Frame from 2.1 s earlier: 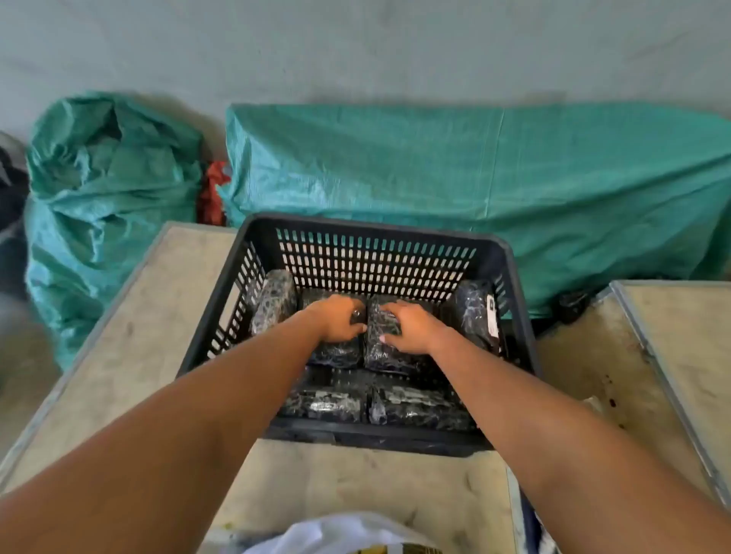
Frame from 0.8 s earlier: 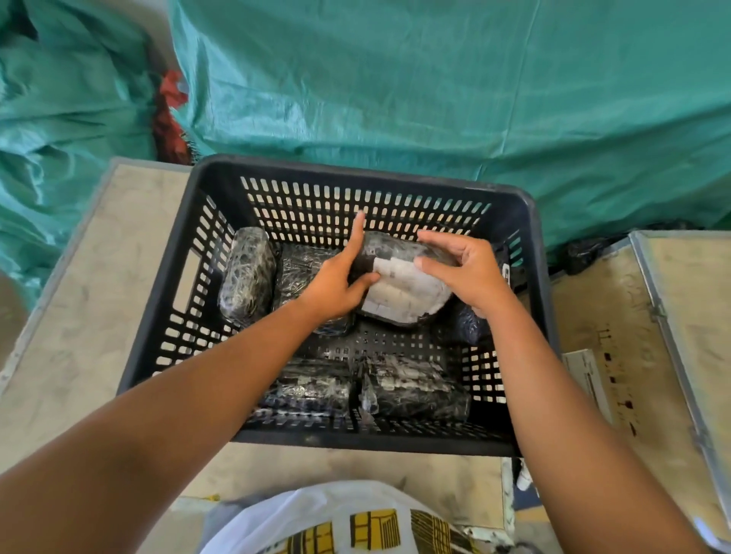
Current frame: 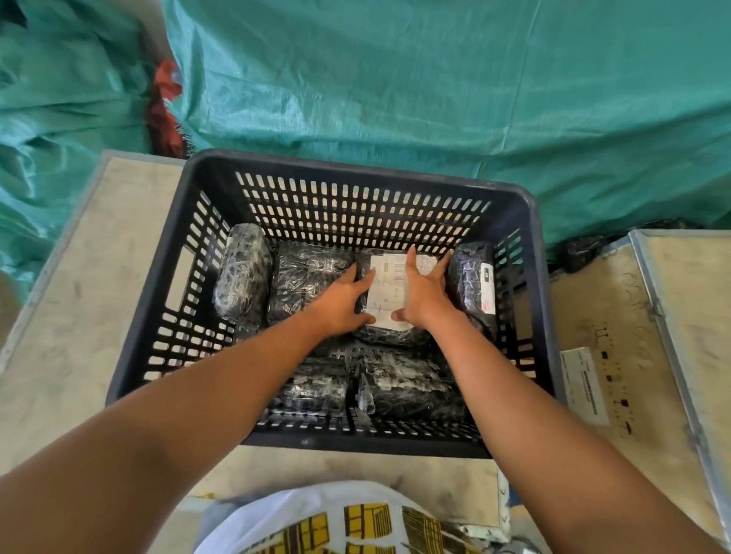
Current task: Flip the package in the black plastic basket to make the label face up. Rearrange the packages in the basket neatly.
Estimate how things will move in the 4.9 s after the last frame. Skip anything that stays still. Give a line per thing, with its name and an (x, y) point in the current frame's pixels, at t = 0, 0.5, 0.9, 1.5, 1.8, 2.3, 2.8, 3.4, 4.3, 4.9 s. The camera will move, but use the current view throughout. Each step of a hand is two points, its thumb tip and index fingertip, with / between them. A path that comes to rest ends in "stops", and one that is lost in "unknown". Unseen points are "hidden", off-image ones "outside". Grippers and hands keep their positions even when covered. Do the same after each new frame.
dark package with red-printed white label: (473, 286) (473, 286) (462, 320) (490, 301) (420, 316) (399, 293) (405, 288) (404, 288) (403, 287) hidden
black bubble-wrapped package with white label: (409, 386) (409, 386) (409, 386) (409, 386) (409, 386) (409, 386) (409, 386) (409, 386) (407, 356) (402, 308)
left hand: (370, 321)/(371, 266) (371, 331)/(374, 278) (370, 333)/(374, 279) (452, 360)/(450, 258) (427, 297)/(400, 209) (385, 246)/(356, 188) (389, 330)/(386, 261) (385, 336)/(381, 261) (380, 372)/(411, 324) (373, 282)/(375, 242)
right hand: (394, 317)/(412, 247) (420, 272)/(427, 245) (436, 316)/(456, 271) (461, 277)/(494, 238) (460, 260)/(488, 229) (417, 312)/(425, 264) (411, 322)/(439, 269) (412, 333)/(432, 271) (432, 341)/(420, 329) (420, 331)/(418, 294)

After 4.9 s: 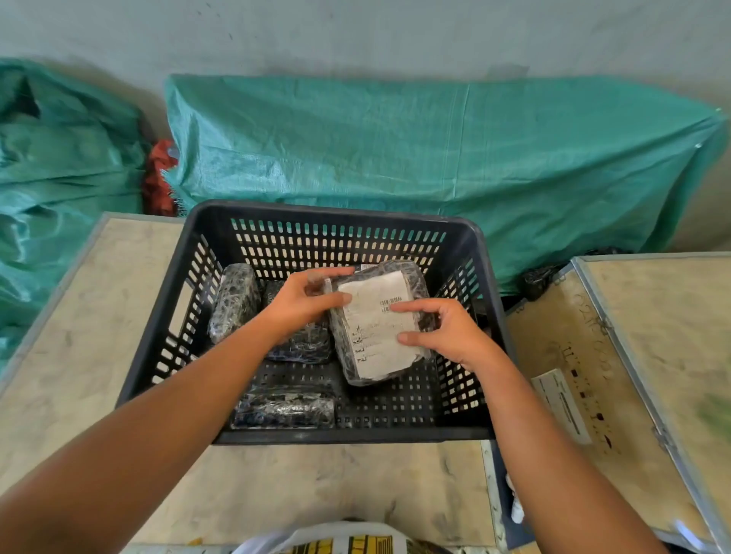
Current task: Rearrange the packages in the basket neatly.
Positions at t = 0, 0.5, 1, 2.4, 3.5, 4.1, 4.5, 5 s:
black bubble-wrapped package with white label: (379, 322) (383, 307) (388, 299) (381, 300) stops
black plastic-wrapped package with white label: (299, 331) (299, 331) (299, 331) (282, 316) (263, 299) (280, 313) (282, 312) (260, 318)
gray bubble-wrapped package with white label: (233, 303) (233, 303) (233, 303) (205, 311) (180, 289) stops
left hand: (352, 298)/(352, 267) (373, 363)/(356, 262) (367, 344)/(360, 274) (180, 325)/(181, 279) (260, 295)/(278, 270) (280, 338)/(290, 277) (267, 334)/(280, 289) (254, 276)/(243, 228)
right hand: (397, 340)/(391, 306) (403, 317)/(410, 279) (395, 344)/(416, 287) (301, 357)/(276, 312) (322, 272)/(333, 228) (301, 336)/(317, 283) (331, 347)/(314, 306) (287, 340)/(298, 307)

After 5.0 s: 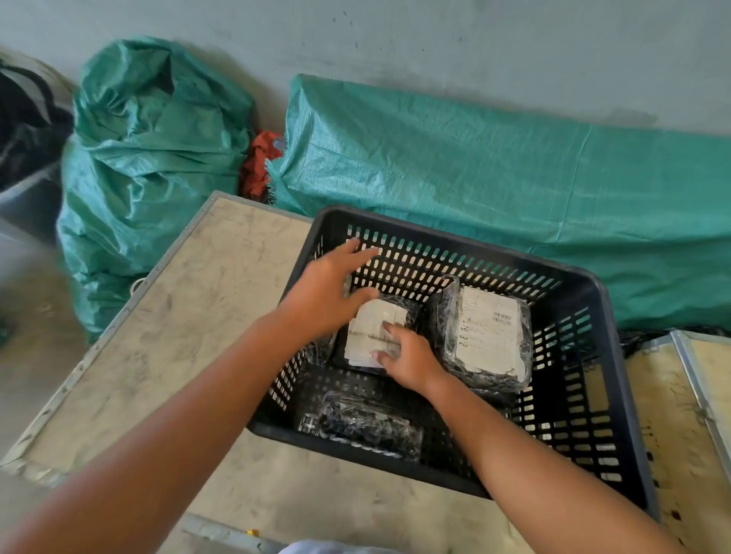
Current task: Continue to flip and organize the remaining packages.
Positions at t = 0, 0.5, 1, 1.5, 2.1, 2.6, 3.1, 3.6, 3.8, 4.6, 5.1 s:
black plastic-wrapped package with white label: (376, 334) (377, 370) stops
gray bubble-wrapped package with white label: (323, 343) (330, 304) (356, 314) (401, 295) (393, 303) (386, 320) (386, 322) (387, 329) stops
slim black plastic-wrapped package with white label: (369, 426) (369, 426) (369, 426) (369, 426) (369, 426) (369, 426) (369, 426) (369, 426) (376, 402) (416, 338) (404, 294)
left hand: (377, 291)/(375, 241) (303, 324)/(309, 266) (305, 321)/(307, 264) (371, 292)/(388, 253) (379, 300)/(391, 262) (359, 363)/(376, 289) (364, 348)/(378, 284) (345, 401)/(365, 383) (350, 422)/(370, 371) (382, 344)/(402, 279) (381, 303)/(377, 251)
right hand: (374, 353)/(387, 322) (300, 341)/(331, 287) (374, 311)/(375, 275) (474, 269)/(454, 234) (398, 328)/(438, 279) (387, 369)/(415, 299) (395, 355)/(416, 302) (402, 448)/(390, 427) (402, 418)/(399, 404) (462, 327)/(471, 307) (390, 356)/(431, 272)

